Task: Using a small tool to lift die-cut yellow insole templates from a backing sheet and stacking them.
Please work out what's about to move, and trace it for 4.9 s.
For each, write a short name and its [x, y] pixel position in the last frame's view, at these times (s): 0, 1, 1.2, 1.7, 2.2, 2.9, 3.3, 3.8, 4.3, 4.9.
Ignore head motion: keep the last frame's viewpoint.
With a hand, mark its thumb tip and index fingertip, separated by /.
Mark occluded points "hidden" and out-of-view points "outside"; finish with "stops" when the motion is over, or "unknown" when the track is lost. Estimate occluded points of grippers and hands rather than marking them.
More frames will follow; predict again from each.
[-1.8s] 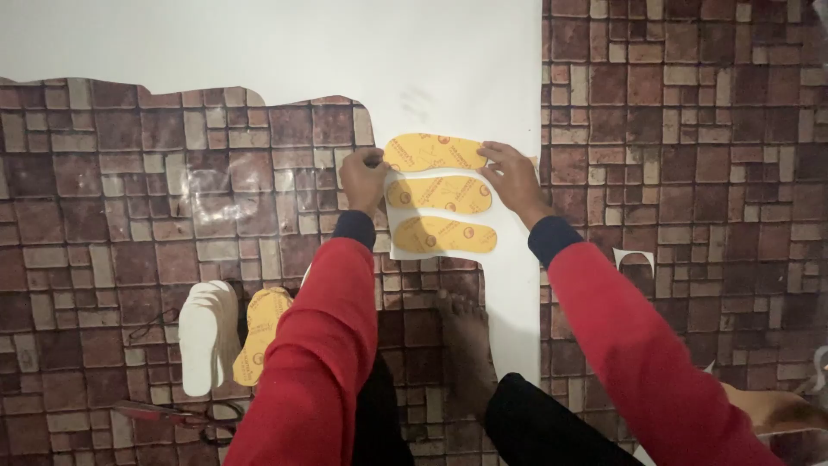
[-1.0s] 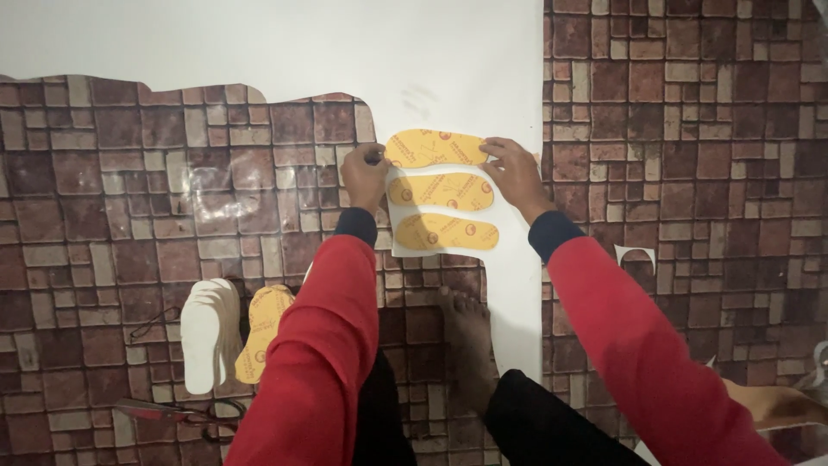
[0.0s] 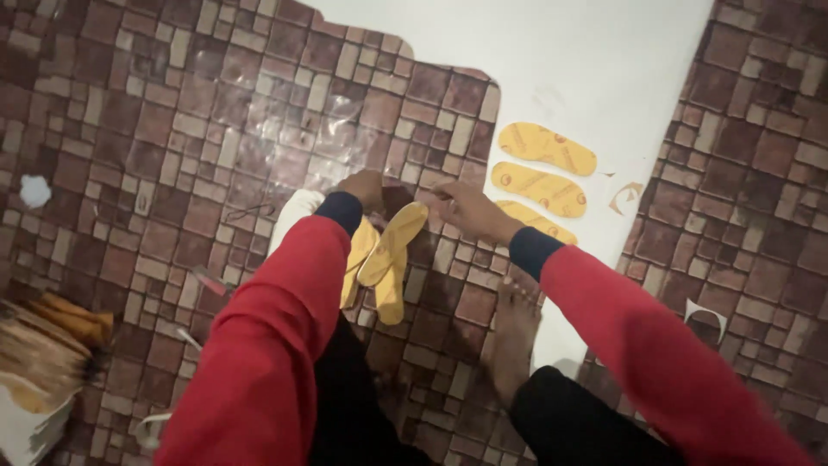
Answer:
yellow printed insole: [393, 243] [511, 138] [537, 122] [565, 100] [563, 102] [565, 101] [560, 103] stops
left hand: [381, 209]/[377, 200] [483, 140]/[476, 122] [496, 102]/[494, 89] [513, 97]/[511, 86] [509, 98]/[507, 90] [518, 97]/[515, 89] [518, 97]/[515, 88] [517, 94]/[513, 87] [514, 95]/[505, 87] [485, 128]/[484, 125]
right hand: [440, 210]/[432, 189] [561, 145]/[565, 133] [573, 156]/[582, 138] [604, 128]/[608, 106] [602, 127]/[608, 105] [603, 127]/[609, 106] [597, 132]/[604, 113] [598, 130]/[604, 113] [598, 132]/[601, 115] [567, 151]/[563, 137]

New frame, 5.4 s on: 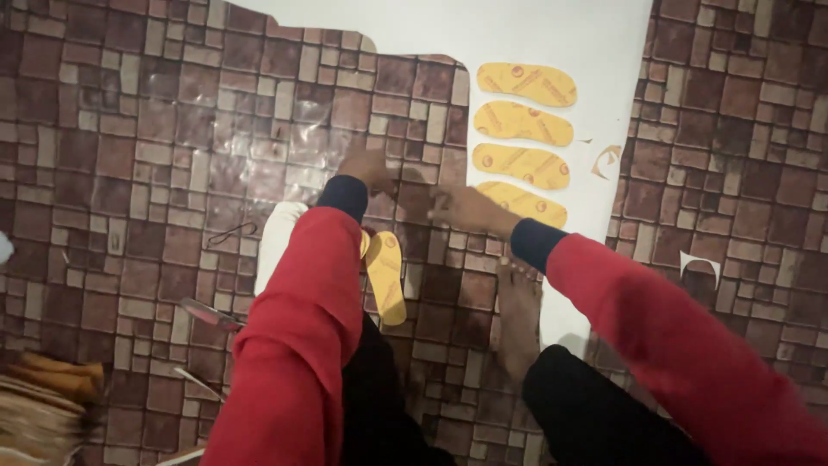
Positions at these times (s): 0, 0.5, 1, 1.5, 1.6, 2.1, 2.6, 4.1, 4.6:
yellow printed insole: [387, 277] [387, 277] [387, 277] [397, 261] [415, 239] [426, 187] [430, 144] [435, 127] [435, 129]
left hand: [395, 188]/[387, 186] [363, 224]/[369, 197] [370, 219]/[368, 210] [369, 228]/[376, 212] [373, 210]/[379, 202] [416, 158]/[419, 154] [420, 171]/[425, 157] [399, 115]/[392, 111] [393, 129]/[392, 113]
right hand: [427, 215]/[428, 195] [406, 253]/[405, 245] [380, 253]/[391, 231] [392, 219]/[401, 216] [404, 207]/[397, 192] [423, 145]/[430, 141] [448, 109]/[451, 107] [459, 127]/[474, 113] [459, 134]/[473, 116]

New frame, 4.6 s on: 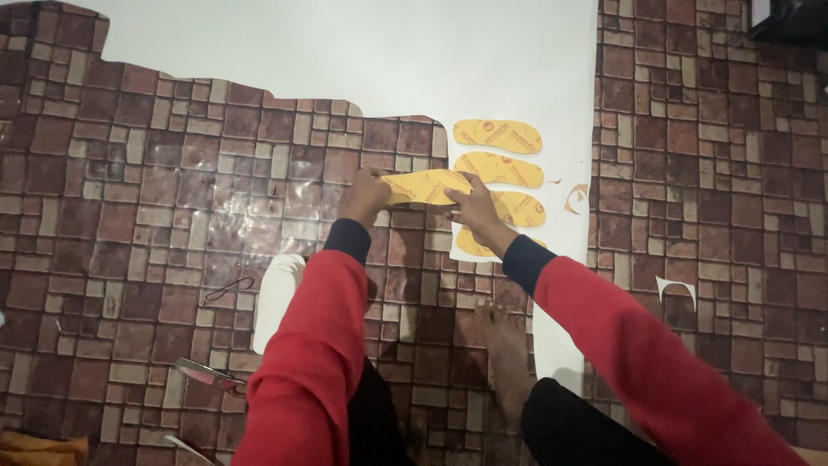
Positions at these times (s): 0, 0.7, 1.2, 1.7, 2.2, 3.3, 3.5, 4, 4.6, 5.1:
yellow printed insole: [424, 186] [408, 182] [412, 178] [381, 128] [385, 86] [391, 90] [386, 96] [384, 124] [385, 135] [396, 122]
left hand: [386, 188]/[384, 175] [372, 192]/[370, 176] [381, 189]/[372, 169] [345, 130]/[325, 123] [353, 100]/[342, 93] [354, 101]/[353, 89] [349, 108]/[347, 100] [342, 134]/[343, 134] [351, 138]/[345, 146] [360, 131]/[355, 130]
right hand: [446, 189]/[457, 173] [428, 183]/[439, 163] [438, 179]/[453, 159] [417, 133]/[432, 114] [412, 103]/[422, 70] [422, 110]/[426, 80] [417, 113]/[419, 83] [416, 139]/[414, 107] [418, 147]/[412, 113] [428, 142]/[431, 110]

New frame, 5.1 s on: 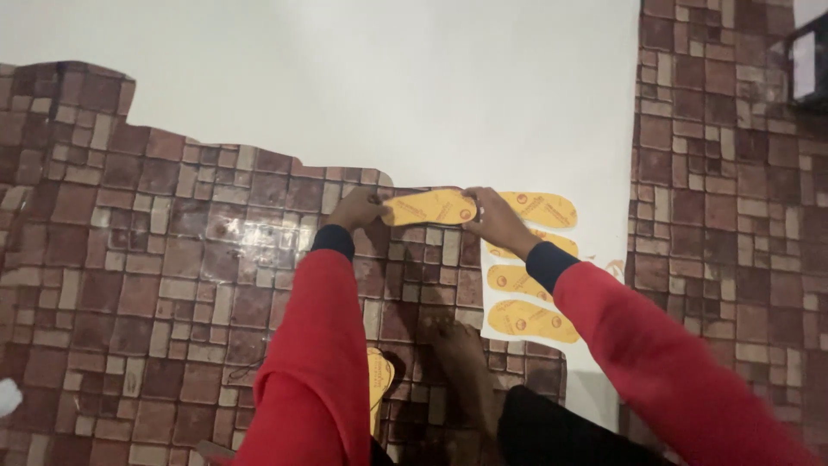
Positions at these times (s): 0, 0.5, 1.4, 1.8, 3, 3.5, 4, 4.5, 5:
yellow printed insole: [534, 208] [534, 208] [534, 208] [534, 208] [545, 207] [542, 208] [541, 208] [552, 210] [580, 207]
yellow printed insole: [430, 207] [524, 186] [587, 201] [615, 197] [531, 173] [521, 168] [508, 169] [491, 163] [501, 162]
left hand: [390, 213]/[384, 208] [477, 183]/[478, 172] [541, 188]/[542, 177] [569, 211]/[569, 197] [528, 179]/[517, 175] [544, 190]/[506, 177] [516, 191]/[494, 174] [492, 180]/[487, 176] [505, 179]/[501, 179]
right hand: [462, 229]/[465, 195] [557, 215]/[569, 181] [614, 229]/[638, 199] [626, 207]/[646, 201] [567, 218]/[583, 211] [573, 216]/[585, 215] [565, 216]/[579, 208] [581, 215]/[571, 210] [605, 217]/[608, 211]

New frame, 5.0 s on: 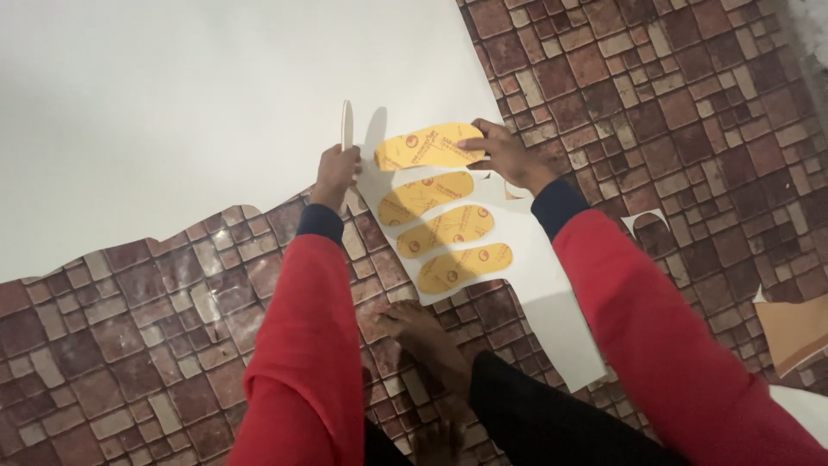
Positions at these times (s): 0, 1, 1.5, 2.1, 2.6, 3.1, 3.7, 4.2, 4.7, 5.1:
yellow printed insole: [431, 146] [414, 152] stops
yellow printed insole: [347, 135] [345, 147] [352, 149] stops
left hand: [358, 150]/[360, 150] [361, 176]/[359, 163] stops
right hand: [455, 146]/[458, 136] [455, 158]/[456, 119] [455, 165]/[449, 137] stops

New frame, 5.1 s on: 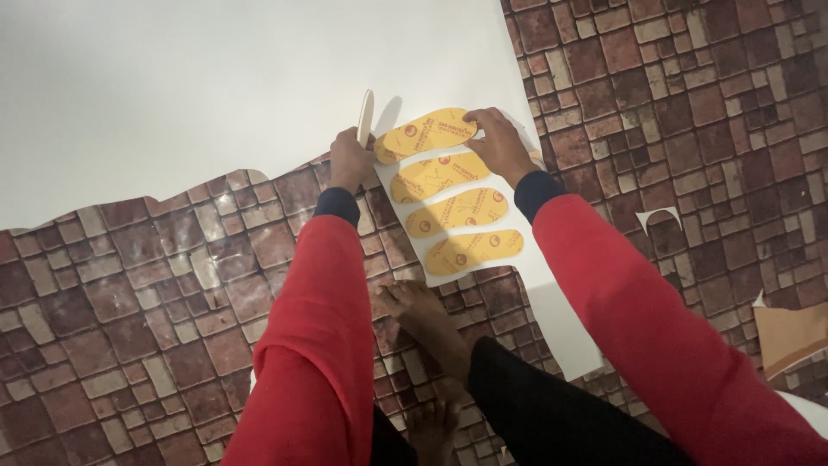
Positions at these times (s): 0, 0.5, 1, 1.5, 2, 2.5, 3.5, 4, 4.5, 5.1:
yellow printed insole: [365, 123] [365, 121] [318, 105] [281, 186] [246, 246] [237, 273] [244, 272] [244, 272] [244, 272] hidden
stack of yellow insoles: hidden hidden hidden [365, 359] [365, 359] [365, 359] [365, 359] [357, 354] [369, 352] [277, 250]
stack of white insoles: hidden [254, 391] [254, 391] [254, 391] [254, 391] [254, 391] [270, 437] [283, 422] [260, 462] [199, 410]
left hand: [369, 151]/[371, 139] [371, 143]/[372, 140] [330, 103]/[331, 122] [304, 194]/[268, 162] [232, 270]/[232, 254] [214, 318]/[209, 301] [263, 377]/[255, 360] [284, 376]/[267, 358] [267, 446]/[241, 402] [199, 398]/[164, 374]
right hand: [468, 146]/[466, 119] [470, 146]/[466, 120] [411, 132]/[408, 117] [288, 163]/[285, 141] [251, 229]/[247, 198] [243, 248]/[236, 240] [311, 426]/[270, 371] [355, 417]/[304, 369] [357, 417]/[319, 375] [182, 319]/[195, 274]

